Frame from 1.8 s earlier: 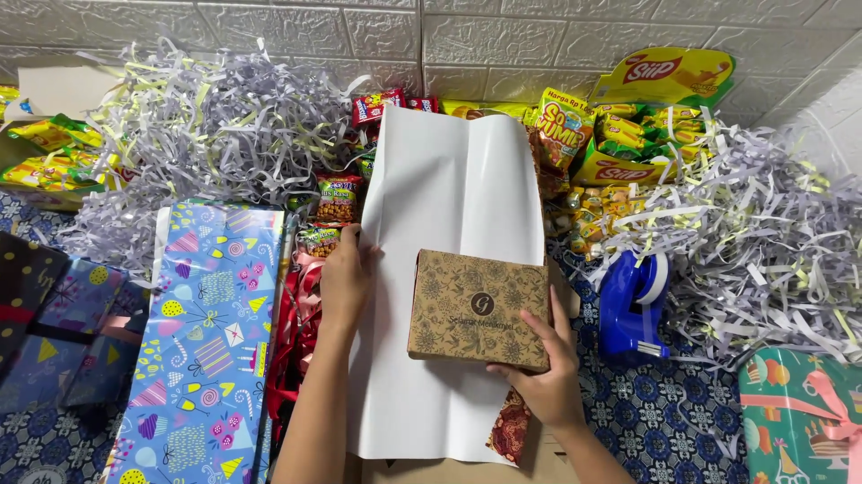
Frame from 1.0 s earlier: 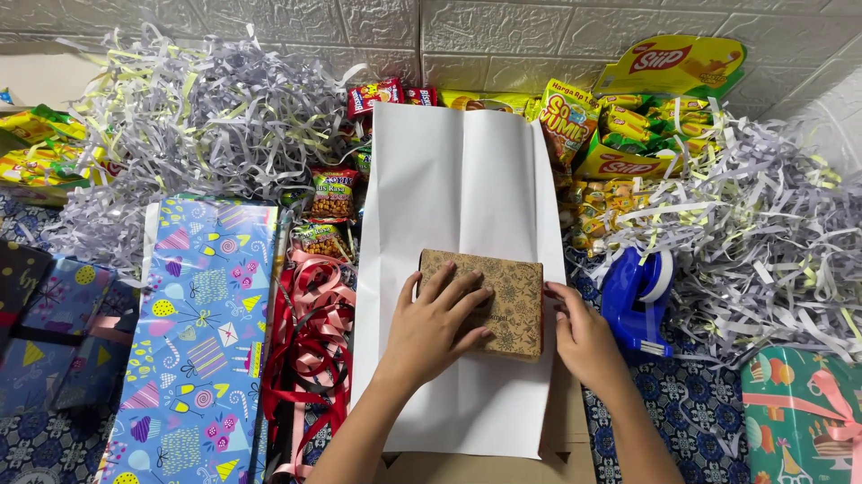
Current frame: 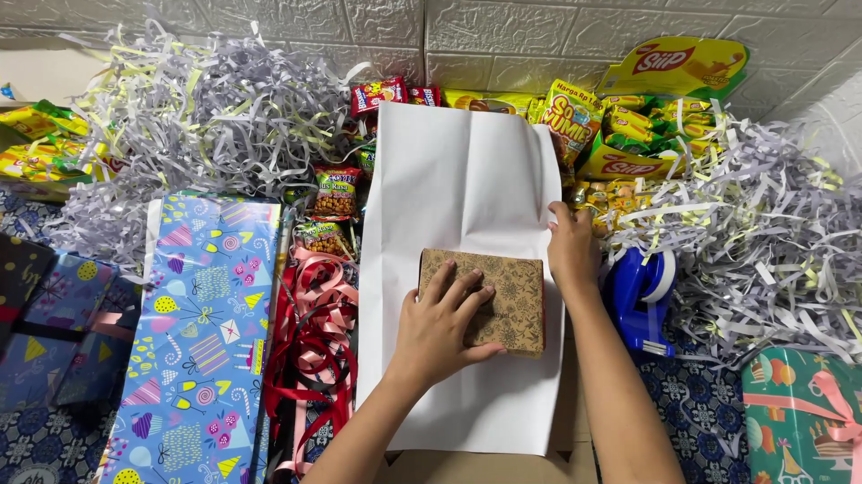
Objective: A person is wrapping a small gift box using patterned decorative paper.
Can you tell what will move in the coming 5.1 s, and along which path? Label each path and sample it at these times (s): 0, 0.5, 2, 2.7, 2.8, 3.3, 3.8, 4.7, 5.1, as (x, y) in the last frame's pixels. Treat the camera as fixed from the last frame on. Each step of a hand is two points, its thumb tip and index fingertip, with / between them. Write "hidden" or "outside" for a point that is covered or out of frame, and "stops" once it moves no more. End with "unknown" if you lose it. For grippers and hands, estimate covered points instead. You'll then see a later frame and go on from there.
left hand: (501, 347)/(488, 292) (498, 348)/(503, 314) (447, 401)/(469, 357) (400, 422)/(439, 388) (360, 433)/(423, 389) (432, 432)/(463, 394) (444, 424)/(457, 399) (400, 418)/(419, 390) (383, 421)/(401, 397)
right hand: (553, 224)/(552, 211) (531, 365)/(518, 372) (535, 342)/(535, 357) (513, 339)/(507, 336) (518, 335)/(508, 336) (511, 428)/(488, 392) (491, 423)/(471, 404) (468, 427)/(456, 397) (467, 408)/(445, 399)

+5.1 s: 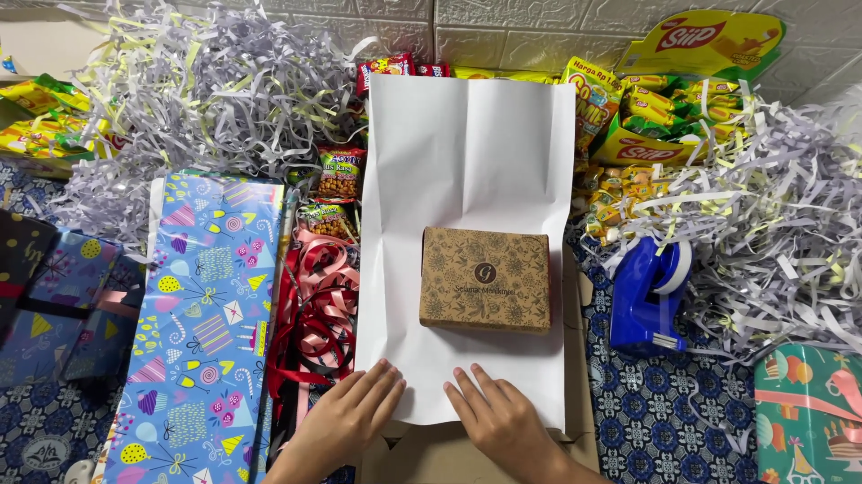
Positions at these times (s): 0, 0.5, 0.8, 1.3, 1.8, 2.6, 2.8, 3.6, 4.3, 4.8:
maroon batik wrapping paper with white back: (466, 253) (470, 252) (465, 249) (465, 245) (467, 245) (470, 235) (471, 235) (465, 232) stops
left hand: (384, 405)/(403, 382) (361, 352)/(392, 341) (353, 352)/(394, 344) (363, 338)/(383, 333) (363, 336)/(381, 335) (478, 396)/(493, 381) (486, 360)/(503, 324) (488, 328)/(497, 303) (371, 333)/(344, 307) (357, 336)/(360, 323)
right hand: (470, 395)/(448, 386) (473, 395)/(449, 384) (476, 401)/(453, 383) (476, 483)/(468, 378) (586, 406)/(560, 389) (574, 327)/(574, 305) (574, 322)/(576, 297) (529, 332)/(511, 305) (452, 335)/(435, 295) (453, 332)/(434, 297)

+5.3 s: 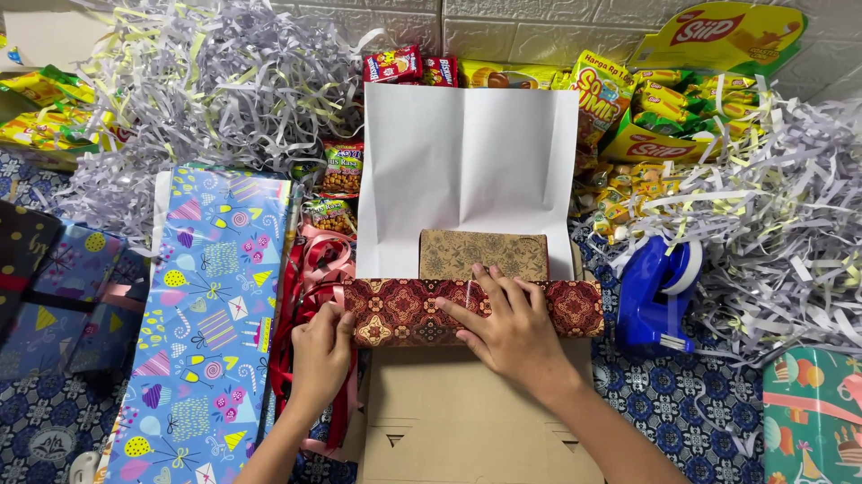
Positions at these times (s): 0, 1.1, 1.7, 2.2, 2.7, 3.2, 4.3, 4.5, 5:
maroon batik wrapping paper with white back: (467, 227) (466, 224) (464, 225) (462, 225) (456, 217) (460, 267) (479, 267) stops
left hand: (350, 316)/(347, 330) (493, 346)/(493, 302) (499, 335)/(502, 292) (498, 334)/(492, 287) (502, 339)/(486, 286) (500, 338)/(484, 291) (396, 275)/(393, 262) (440, 328)/(431, 322) (377, 268)/(382, 259)
right hand: (458, 332)/(439, 296) (578, 287)/(579, 242) (605, 285)/(605, 284) (516, 315)/(501, 302) (453, 134)/(465, 54) (500, 231)/(465, 199) (501, 304)/(493, 313) (498, 305)/(484, 299) (488, 326)/(495, 314)

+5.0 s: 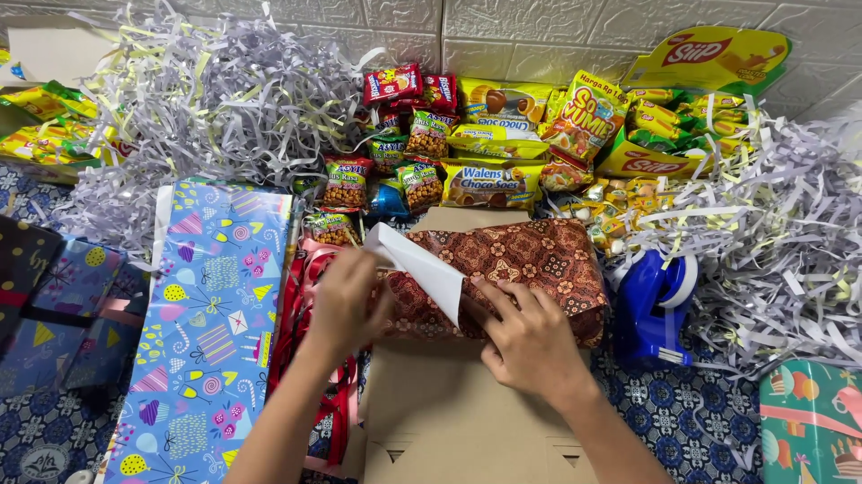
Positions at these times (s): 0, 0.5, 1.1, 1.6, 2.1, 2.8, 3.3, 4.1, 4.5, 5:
small brown floral gift box: (477, 281) (477, 281) (477, 281) (477, 281) (477, 281) (477, 281) (501, 302) (474, 288) (468, 283) (468, 283)
maroon batik wrapping paper with white back: (481, 281) (475, 279) (473, 283) (462, 276) (462, 332) (463, 340) (467, 293) (455, 276) stops
left hand: (380, 284)/(385, 276) (371, 237)/(374, 228) (370, 242)/(370, 239) (369, 249)/(373, 234) (363, 240)/(356, 231) (329, 242)/(332, 220) (476, 323)/(483, 287) (476, 327)/(485, 288) (471, 327)/(484, 288) (468, 327)/(484, 288)
right hand: (489, 342)/(496, 329) (488, 331)/(491, 314) (482, 334)/(495, 309) (506, 288)/(493, 282) (517, 237)/(493, 229) (562, 229)/(542, 230) (583, 262)/(560, 258) (452, 470)/(443, 422) (457, 424)/(456, 424) (459, 432)/(454, 428)

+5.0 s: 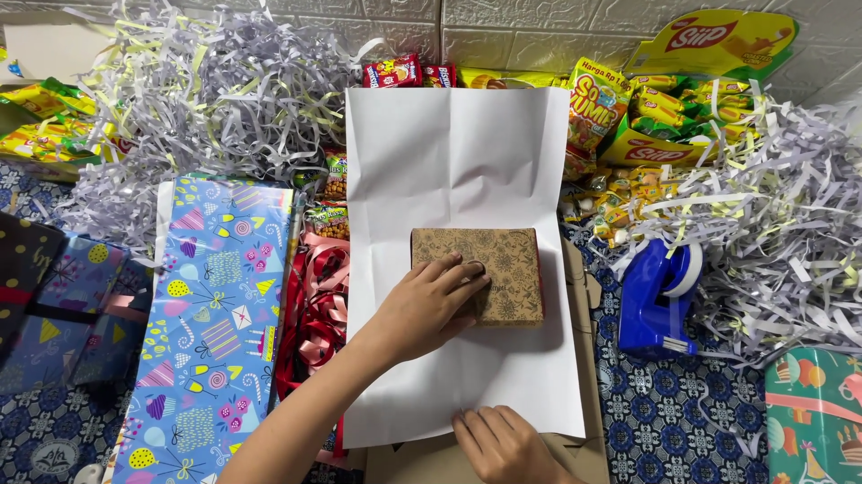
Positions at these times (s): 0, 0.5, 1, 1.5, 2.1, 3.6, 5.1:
maroon batik wrapping paper with white back: (458, 265) (458, 258) (452, 224) stops
left hand: (473, 316)/(488, 277) (474, 317)/(480, 288) (442, 320)/(448, 285) (431, 282)/(447, 286) (470, 305)/(465, 252) (352, 278)/(354, 304) (497, 334)/(510, 305)
right hand: (465, 421)/(460, 417) (471, 394)/(453, 381) (471, 289)/(448, 294) (496, 309)/(491, 302) (495, 339)/(489, 303) (487, 313)/(488, 300) (570, 256)/(570, 236)

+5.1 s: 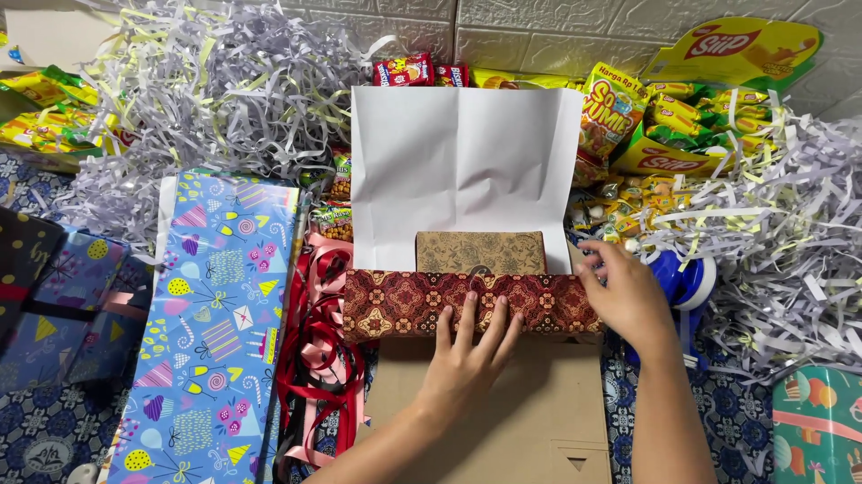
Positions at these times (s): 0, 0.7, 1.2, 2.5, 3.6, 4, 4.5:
maroon batik wrapping paper with white back: (462, 225) (460, 228) (469, 282) (481, 258) (486, 257) (489, 263) (487, 272)
left hand: (504, 345)/(519, 317) (485, 341)/(518, 312) (466, 354)/(483, 345) (481, 328)/(459, 334) (493, 302)/(513, 273) (493, 304)/(513, 276) (505, 311)/(508, 281)
right hand: (581, 269)/(581, 247) (476, 138)/(463, 85) (501, 304)/(480, 306) (526, 311)/(498, 293) (618, 239)/(615, 234) (607, 236)/(597, 239) (555, 326)/(516, 285)

